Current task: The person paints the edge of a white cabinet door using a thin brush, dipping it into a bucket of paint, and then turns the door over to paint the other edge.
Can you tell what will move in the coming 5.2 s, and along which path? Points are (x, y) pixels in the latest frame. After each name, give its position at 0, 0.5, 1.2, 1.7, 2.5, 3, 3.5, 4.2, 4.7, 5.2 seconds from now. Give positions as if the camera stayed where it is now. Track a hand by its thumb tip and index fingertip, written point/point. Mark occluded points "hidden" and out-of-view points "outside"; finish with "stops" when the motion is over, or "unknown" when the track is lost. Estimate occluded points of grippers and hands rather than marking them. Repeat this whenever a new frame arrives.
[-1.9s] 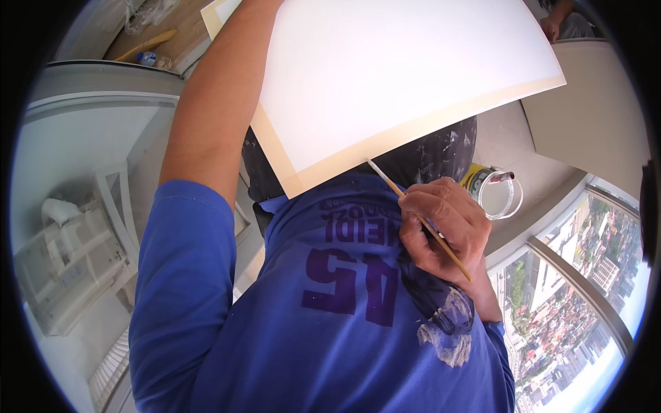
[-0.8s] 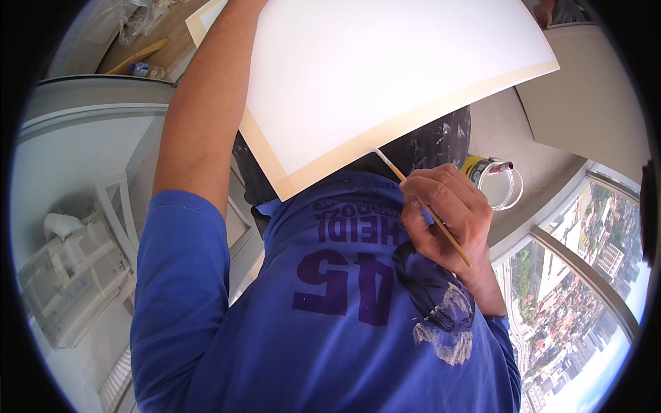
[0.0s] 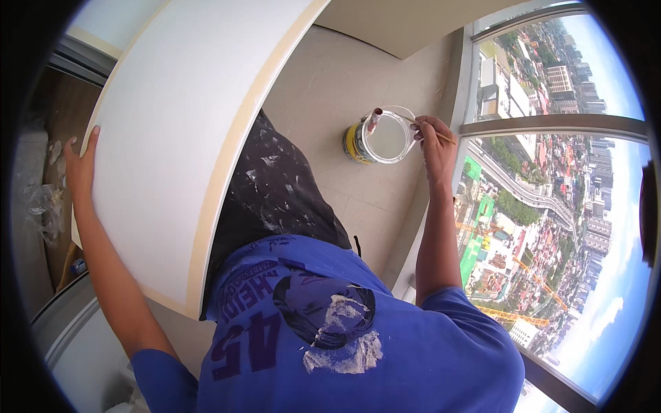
thin wooden paintbrush: (426, 128) (377, 132) (400, 144) (415, 160) (416, 138) (267, 267) (259, 278) (258, 271) (261, 266) (262, 263)
white cabinet door with taped edges: (176, 139) (176, 121) (178, 126) (177, 125) (195, 139) (190, 148) (192, 154) stops
left hand: (97, 129)/(72, 140) (95, 130)/(73, 139) (97, 127)/(75, 135) (99, 125)/(77, 132) (106, 113)/(79, 126) (102, 123)/(75, 137) stops
right hand: (421, 125)/(412, 120) (373, 130)/(375, 131) (396, 144)/(393, 141) (412, 162)/(408, 157) (433, 145)/(426, 139) (264, 263)/(253, 264) (254, 272)/(243, 273) (253, 265)/(241, 268) (257, 262)/(243, 264) (258, 259)/(246, 262)

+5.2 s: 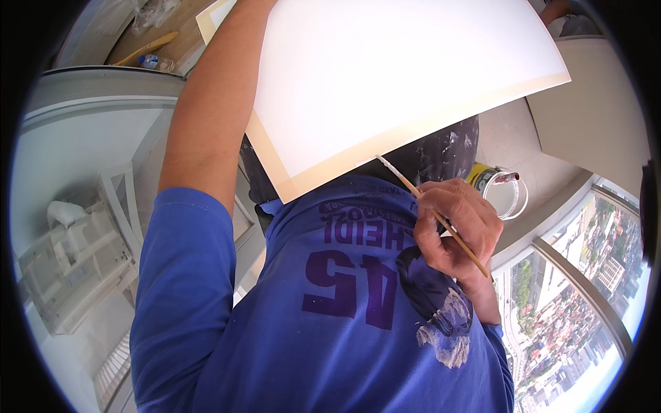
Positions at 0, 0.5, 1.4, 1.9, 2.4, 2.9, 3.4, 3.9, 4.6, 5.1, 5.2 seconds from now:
thin wooden paintbrush: (434, 214) (422, 222) (413, 220) (426, 215) (427, 216) (428, 214) (445, 209) (445, 202) (437, 212) (447, 205) (440, 210)
right hand: (426, 206)/(425, 201) (417, 210)/(417, 206) (410, 210)/(407, 203) (418, 205)/(418, 199) (421, 207)/(421, 200) (418, 205)/(419, 198) (434, 201)/(438, 194) (438, 195)/(438, 187) (432, 202)/(433, 194) (442, 200)/(444, 191) (435, 203)/(436, 193)

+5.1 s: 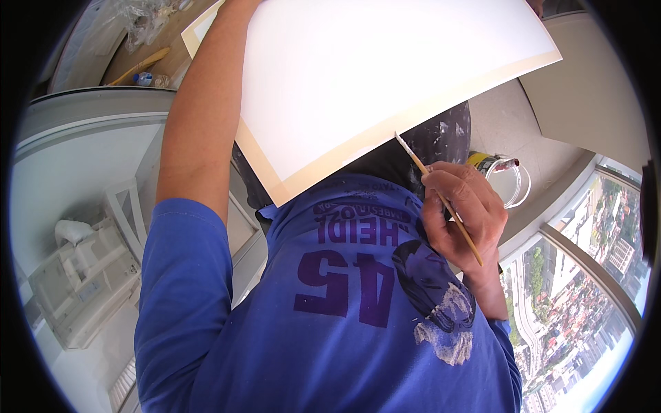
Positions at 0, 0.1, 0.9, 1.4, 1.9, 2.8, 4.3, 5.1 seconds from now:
thin wooden paintbrush: (439, 196) (431, 202) (409, 216) (419, 208) (443, 193) (470, 189) (425, 141) (483, 142)
white cabinet door with taped edges: (370, 64) (371, 64) (370, 64) (370, 64) (370, 64) (364, 60) (363, 54) (376, 37)
right hand: (434, 191)/(433, 182) (427, 195)/(426, 185) (405, 210)/(400, 198) (414, 200)/(411, 190) (436, 188)/(434, 177) (465, 195)/(468, 183) (356, 158)/(415, 120) (433, 120)/(481, 115)

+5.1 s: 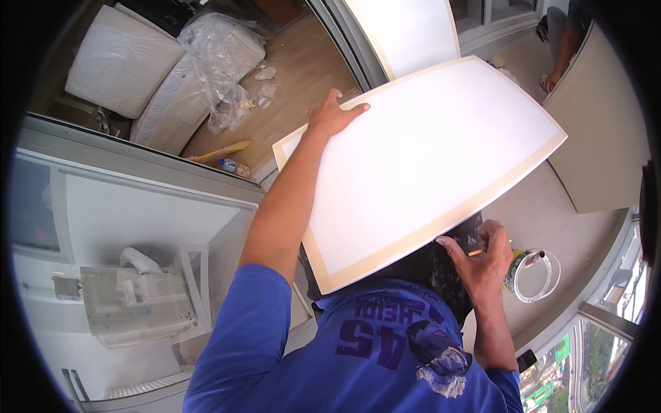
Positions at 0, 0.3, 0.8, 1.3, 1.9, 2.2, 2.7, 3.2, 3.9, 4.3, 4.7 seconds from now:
thin wooden paintbrush: (482, 251) (517, 263) (547, 274) (529, 262) (529, 264) (531, 295) (535, 307) (500, 350) (515, 356) (517, 356) (521, 333)
white cabinet door with taped edges: (413, 160) (413, 154) (395, 150) (398, 141) (394, 122) (391, 124) (411, 150) (395, 111) (391, 107) (392, 109) (391, 115)
left hand: (366, 108)/(335, 95) (365, 111)/(336, 100) (349, 108)/(321, 95) (343, 98)/(317, 86) (340, 94)/(314, 81) (336, 96)/(311, 85) (362, 110)/(330, 97) (338, 91)/(314, 80) (332, 90)/(309, 80) (335, 90)/(311, 81) (338, 92)/(312, 80)
right hand: (443, 239)/(480, 230) (538, 234)/(531, 228) (559, 267)/(546, 275) (528, 262)/(527, 259) (529, 264)/(527, 265) (534, 291)/(531, 290) (541, 308)/(534, 309) (522, 343)/(513, 347) (517, 354)/(525, 361) (519, 354)/(525, 361) (539, 320)/(528, 327)

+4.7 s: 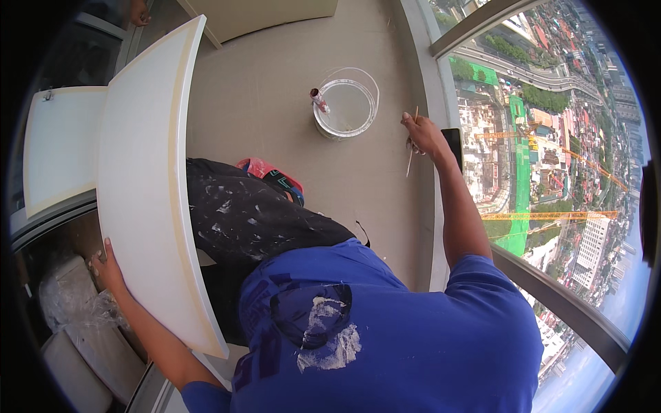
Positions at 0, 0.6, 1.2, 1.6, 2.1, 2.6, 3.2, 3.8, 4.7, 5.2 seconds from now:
thin wooden paintbrush: (412, 142) (350, 90) (350, 93) (352, 92) (386, 95) (389, 119) (392, 122) (295, 125) (193, 261) (199, 247)
white cabinet door with taped edges: (144, 188) (164, 193) (160, 197) (162, 192) (167, 191) (164, 191) (152, 188) (176, 208) (167, 201) (164, 201)
left hand: (108, 237)/(98, 249) (111, 238)/(101, 249) (118, 232)/(109, 246) (115, 230)/(106, 245) (112, 236)/(103, 246) (111, 237)/(102, 249) (110, 236)/(101, 247) (116, 231)/(105, 245) (121, 230)/(113, 243) (119, 231)/(112, 245)
right hand: (408, 116)/(412, 130) (344, 92)/(345, 93) (348, 94)/(355, 95) (347, 95)/(349, 96) (379, 94)/(377, 93) (387, 122)/(383, 117) (387, 118)/(386, 121) (311, 121)/(298, 116) (193, 261)/(193, 250) (197, 248)/(200, 239)

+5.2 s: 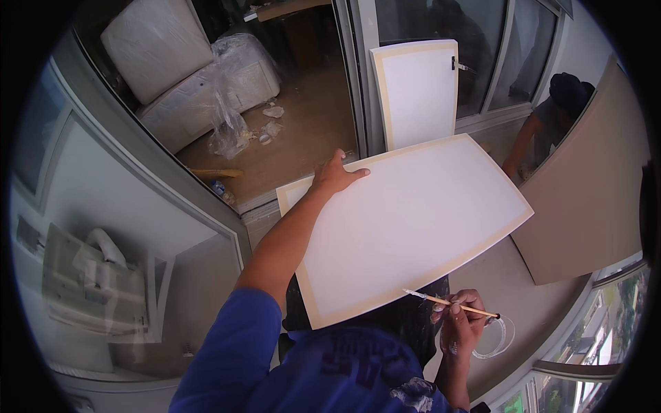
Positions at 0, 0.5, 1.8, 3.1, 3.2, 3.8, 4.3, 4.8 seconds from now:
thin wooden paintbrush: (451, 304) (443, 320) (375, 353) (379, 353) (380, 352) (392, 346) (391, 347) (382, 351)
white cabinet door with taped edges: (401, 222) (393, 236) (391, 238) stops
left hand: (369, 174)/(342, 158) (367, 171)/(339, 150) (365, 168)/(333, 145) stops
right hand: (455, 305)/(455, 302) (443, 325)/(445, 316) (367, 348)/(367, 343) (375, 347)/(373, 343) (375, 346)/(373, 341) (384, 343)/(382, 337) (386, 343)/(382, 337) (378, 348)/(375, 340)

